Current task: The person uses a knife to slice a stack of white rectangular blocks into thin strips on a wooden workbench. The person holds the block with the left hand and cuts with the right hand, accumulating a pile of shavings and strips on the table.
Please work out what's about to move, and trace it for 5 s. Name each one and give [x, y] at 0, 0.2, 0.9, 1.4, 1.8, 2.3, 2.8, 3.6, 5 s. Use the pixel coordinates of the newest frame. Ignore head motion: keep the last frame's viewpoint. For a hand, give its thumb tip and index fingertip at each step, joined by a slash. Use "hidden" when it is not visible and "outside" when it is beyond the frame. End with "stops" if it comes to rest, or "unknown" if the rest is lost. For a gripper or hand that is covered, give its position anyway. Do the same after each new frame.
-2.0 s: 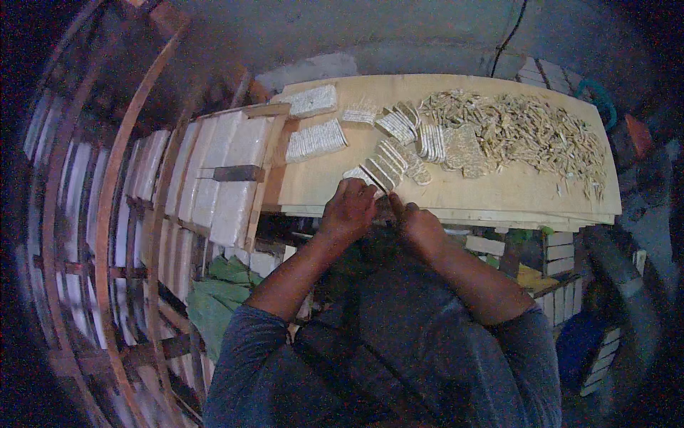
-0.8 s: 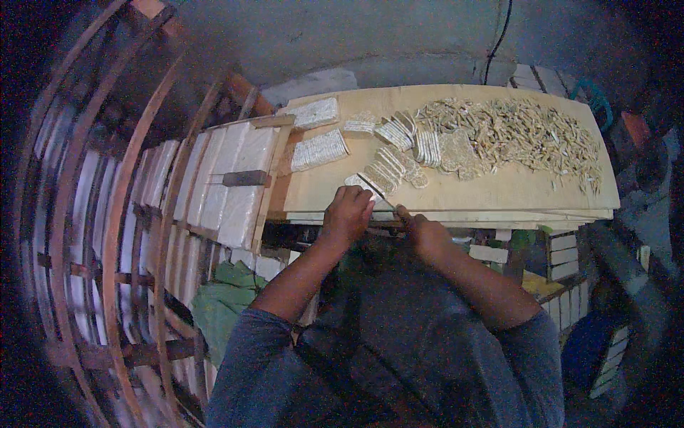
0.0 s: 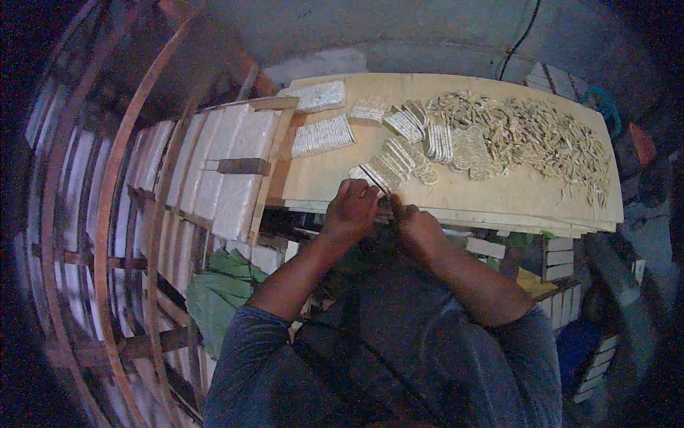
knife with dark and yellow handle: [383, 188] [384, 189] [392, 205] [390, 199] [395, 203] [387, 199] [378, 192] [380, 200] [378, 203]
right hand: [405, 226]/[394, 192] [409, 230]/[397, 194] [409, 243]/[405, 210] [401, 230]/[407, 215] [413, 230]/[415, 218] [408, 230]/[412, 214] [402, 225]/[401, 213] [402, 226]/[401, 216] [395, 230]/[399, 218]

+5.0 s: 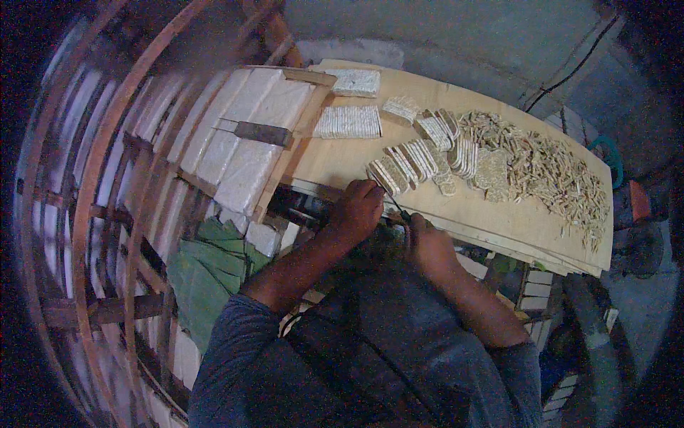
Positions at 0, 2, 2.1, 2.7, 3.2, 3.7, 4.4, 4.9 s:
knife with dark and yellow handle: [394, 202] [452, 172] [466, 176] [566, 268] [559, 274] [559, 288] [560, 289] [555, 298]
white tempeh block: [376, 180] [393, 143] stops
stack of thin tempeh slices: [492, 172] [492, 172] [492, 172] [492, 172] [486, 164] [473, 154] [456, 179] [475, 170]
left hand: [378, 204]/[380, 194] [399, 183]/[397, 152] [410, 188]/[412, 158] [442, 170]/[451, 144] [477, 176]/[471, 147] [461, 161]/[451, 143] [442, 187]/[436, 171] [462, 178]/[459, 151]
right hand: [406, 232]/[412, 221] [445, 183]/[452, 175] [459, 185]/[466, 179] [542, 290]/[545, 287] [538, 301]/[540, 296] [541, 309]/[543, 305] [542, 311]/[545, 307] [539, 318]/[541, 314]

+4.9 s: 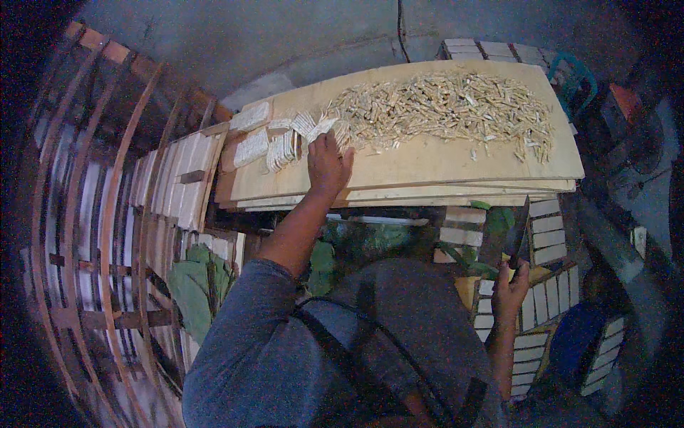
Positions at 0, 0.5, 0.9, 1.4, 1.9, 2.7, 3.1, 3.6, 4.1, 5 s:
knife with dark and yellow handle: [520, 235] [519, 237] [523, 238] [487, 201] [365, 123] [346, 119] [366, 109] [372, 132] [382, 164] [402, 157]
stack of thin tempeh slices: [341, 140] [341, 136] [339, 134] [329, 140] [321, 160] [314, 164] [318, 163] [344, 161] [338, 165] [352, 165]
left hand: [348, 151]/[331, 131] [349, 154]/[331, 130] [343, 150]/[330, 128] [336, 154]/[322, 131] [332, 175]/[324, 151] [324, 176]/[312, 156] [329, 176]/[317, 156] [358, 182]/[342, 150] [353, 181]/[340, 150] [363, 172]/[358, 156]
right hand: [506, 264]/[510, 260] [502, 267]/[506, 261] [506, 269]/[510, 264] [469, 242]/[475, 235] [367, 155]/[379, 150] [353, 147]/[365, 140] [369, 147]/[380, 139] [364, 169]/[375, 168] [388, 197]/[399, 187] [417, 194]/[426, 183]

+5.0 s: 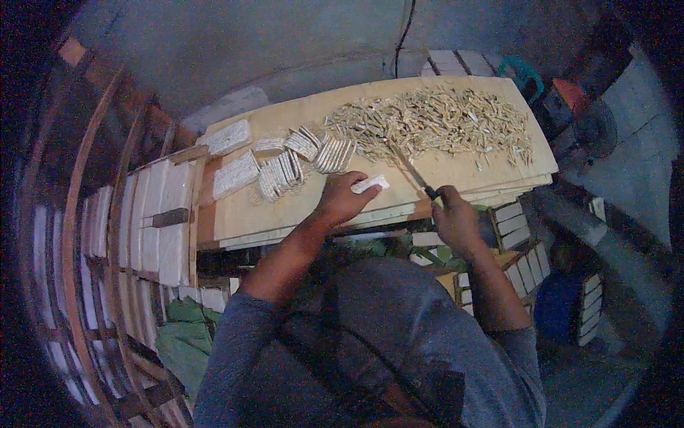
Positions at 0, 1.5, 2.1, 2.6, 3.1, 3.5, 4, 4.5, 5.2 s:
knife with dark and yellow handle: [414, 172] [397, 191] [397, 193] [400, 193] [377, 186] [377, 186] [389, 194] [391, 202] [374, 189]
left hand: [375, 191]/[361, 175] [360, 203]/[353, 182] [369, 198]/[353, 173] [371, 190]/[363, 171] [369, 193]/[372, 183] stops
right hand: [434, 206]/[440, 195] [412, 221]/[410, 206] [410, 222]/[411, 207] [413, 222]/[413, 203] [398, 223]/[393, 195] [399, 226]/[394, 197] [410, 232]/[405, 204] [410, 237]/[406, 209] [392, 227]/[389, 197]

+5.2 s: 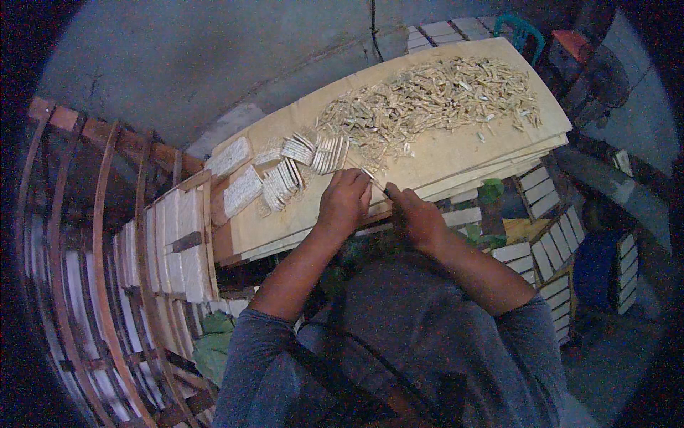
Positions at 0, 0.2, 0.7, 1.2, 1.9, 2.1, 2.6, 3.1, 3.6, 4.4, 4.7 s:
knife with dark and yellow handle: [375, 182] [392, 196] [386, 179] [390, 196] [381, 190] [390, 197] [373, 187] [387, 185] [391, 199] [391, 195] [382, 191]
stack of thin tempeh slices: [362, 178] [364, 178] [363, 177] [363, 181] [362, 180] [362, 181] [361, 181] [362, 181] [362, 182] [350, 190] [351, 192]
left hand: [368, 190]/[367, 181] [368, 192]/[367, 182] [367, 191]/[365, 183] [367, 191]/[366, 184] [367, 190]/[366, 184] [366, 190]/[365, 186] [365, 192]/[364, 186] [362, 193]/[363, 188] [366, 194]/[364, 189] [356, 200]/[343, 172] [358, 202]/[346, 173]
right hand: [400, 217]/[391, 188] [413, 228]/[406, 200] [409, 213]/[402, 186] [415, 229]/[407, 204] [408, 226]/[398, 198] [417, 228]/[409, 201] [399, 223]/[392, 194] [408, 216]/[401, 189] [416, 230]/[409, 206] [419, 219]/[416, 197] [410, 215]/[404, 195]

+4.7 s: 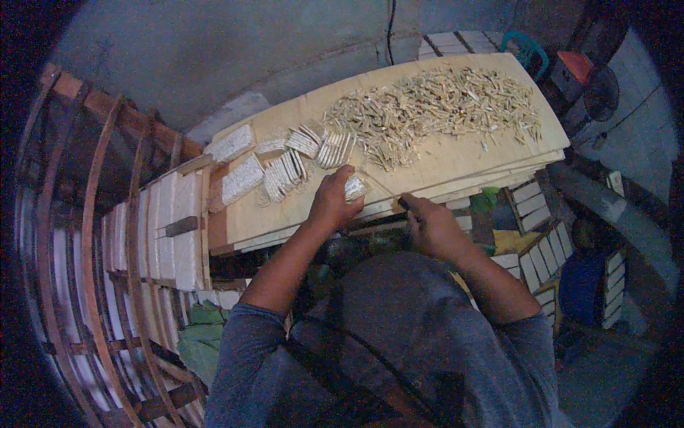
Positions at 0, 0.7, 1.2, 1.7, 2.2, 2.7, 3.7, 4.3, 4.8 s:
stack of thin tempeh slices: [354, 188] [355, 189] [364, 181] [358, 177] [366, 182] stops
left hand: [360, 199]/[351, 169] [364, 197]/[351, 167] [373, 189]/[362, 170] [370, 185]/[357, 167] [353, 205]/[338, 178] [372, 193]/[367, 173] [371, 194]/[369, 185] stops
right hand: [411, 216]/[407, 195] [415, 215]/[412, 195] [419, 213]/[419, 193] [419, 215]/[414, 194] [417, 217]/[413, 196] [420, 216]/[414, 195] [401, 222]/[393, 194] [406, 231]/[398, 200] [401, 227]/[393, 197]

